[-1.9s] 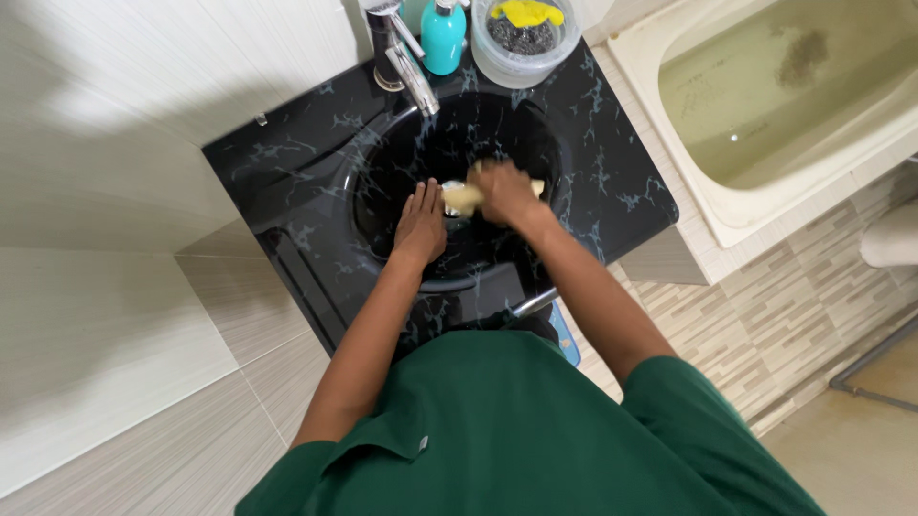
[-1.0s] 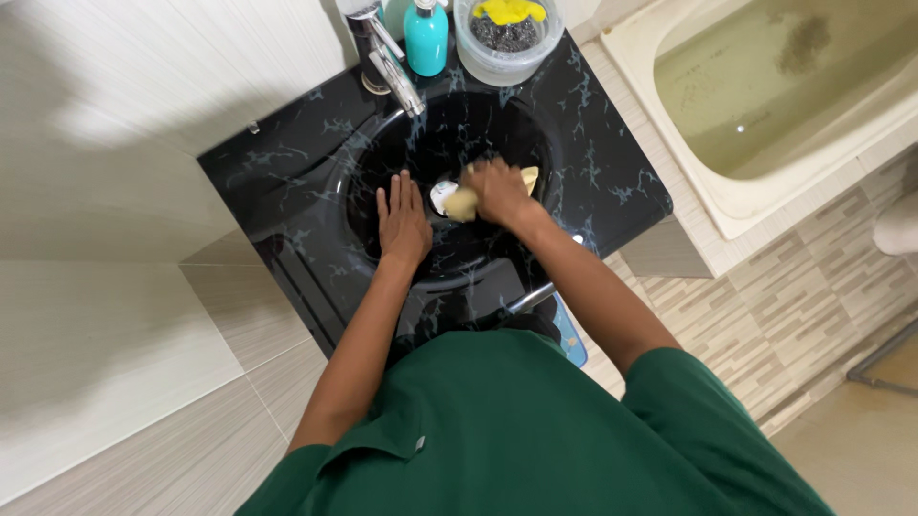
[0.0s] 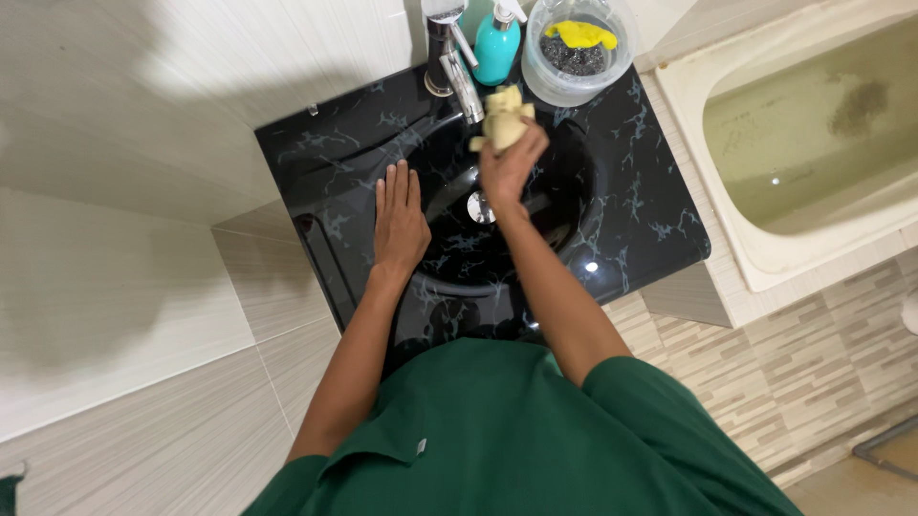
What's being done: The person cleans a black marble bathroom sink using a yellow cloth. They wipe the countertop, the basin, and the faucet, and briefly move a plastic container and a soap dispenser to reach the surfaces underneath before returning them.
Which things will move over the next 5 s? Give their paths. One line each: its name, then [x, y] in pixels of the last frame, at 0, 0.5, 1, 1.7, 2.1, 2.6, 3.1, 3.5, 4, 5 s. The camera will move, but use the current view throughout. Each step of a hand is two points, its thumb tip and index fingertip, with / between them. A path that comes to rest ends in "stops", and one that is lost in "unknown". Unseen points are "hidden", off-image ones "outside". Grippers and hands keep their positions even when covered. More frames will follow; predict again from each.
yellow cloth: [503, 120] [486, 127] [456, 133] [459, 139] [442, 145] [451, 141] [447, 151] [429, 177] [427, 218] [488, 193]
left hand: [411, 209]/[410, 169] [402, 207]/[404, 164] [403, 209]/[402, 165] [412, 186]/[385, 158] [409, 186]/[383, 157] [408, 185]/[383, 156] [409, 187]/[382, 159] [395, 203]/[390, 160] [391, 210]/[391, 165] [424, 233]/[424, 199]
right hand: [487, 145]/[515, 119] [480, 149]/[500, 119] [462, 154]/[472, 119] [467, 164]/[463, 127] [460, 167]/[449, 129] [463, 172]/[458, 133] [461, 173]/[455, 137] [448, 197]/[428, 169] [451, 224]/[423, 208] [499, 204]/[499, 193]

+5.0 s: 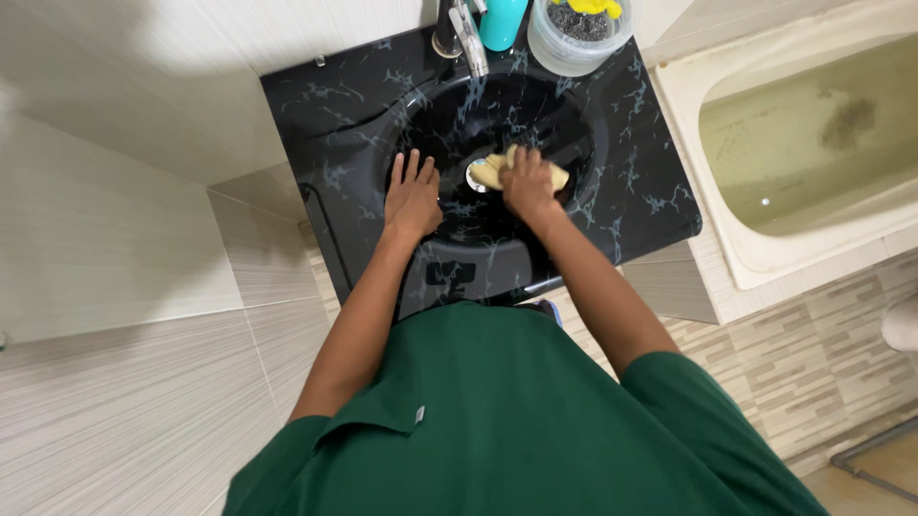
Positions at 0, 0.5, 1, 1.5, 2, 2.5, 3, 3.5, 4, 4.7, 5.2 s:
yellow cloth: [498, 171] [483, 205] [490, 192] [494, 186] [507, 169] [493, 185] [455, 162] [490, 148] [505, 183] [470, 172] [445, 173]
left hand: [431, 202]/[434, 168] [431, 203]/[434, 174] [431, 200]/[434, 171] [429, 198]/[432, 171] [425, 199]/[429, 171] [423, 201]/[426, 172] [401, 188]/[400, 140] [423, 190]/[428, 158] [422, 188]/[424, 161] [412, 192]/[416, 152] [404, 188]/[402, 145]
right hand: [508, 182]/[509, 172] [490, 207]/[495, 196] [498, 198]/[505, 180] [498, 194]/[505, 177] [511, 168]/[515, 166] [493, 187]/[500, 174] [462, 180]/[452, 152] [492, 154]/[493, 143] [495, 175]/[510, 172] [481, 187]/[462, 170] [465, 187]/[436, 167]

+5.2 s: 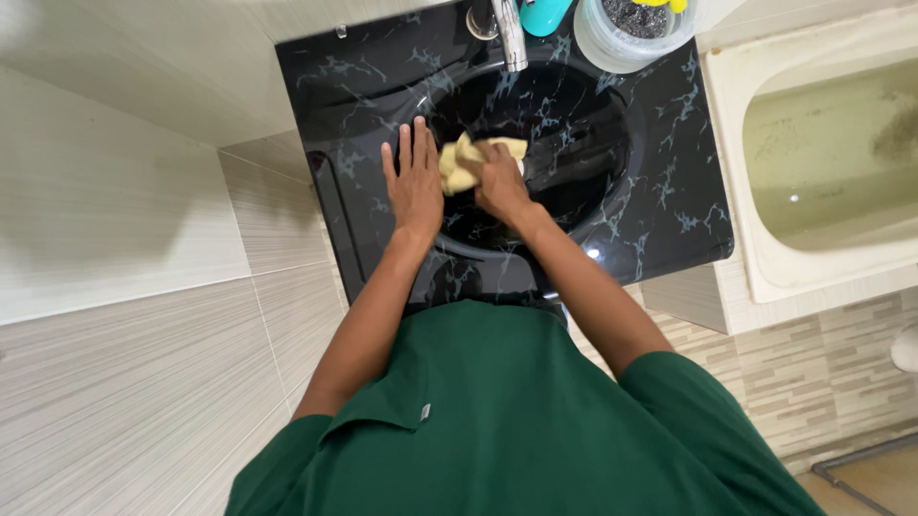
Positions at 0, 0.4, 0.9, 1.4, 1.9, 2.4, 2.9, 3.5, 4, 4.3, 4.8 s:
yellow cloth: [466, 162] [471, 110] [465, 136] [460, 165] [469, 142] [469, 196] [480, 195] [486, 141] [505, 122] [465, 147] [461, 163]
right hand: [486, 179]/[457, 155] [480, 142]/[482, 97] [488, 147]/[460, 123] [482, 174]/[460, 150] [483, 157]/[465, 134] [493, 197]/[474, 174] [502, 203]/[482, 183] [504, 161]/[499, 132] [513, 153]/[515, 122] [485, 168]/[468, 141] [475, 193]/[473, 170]

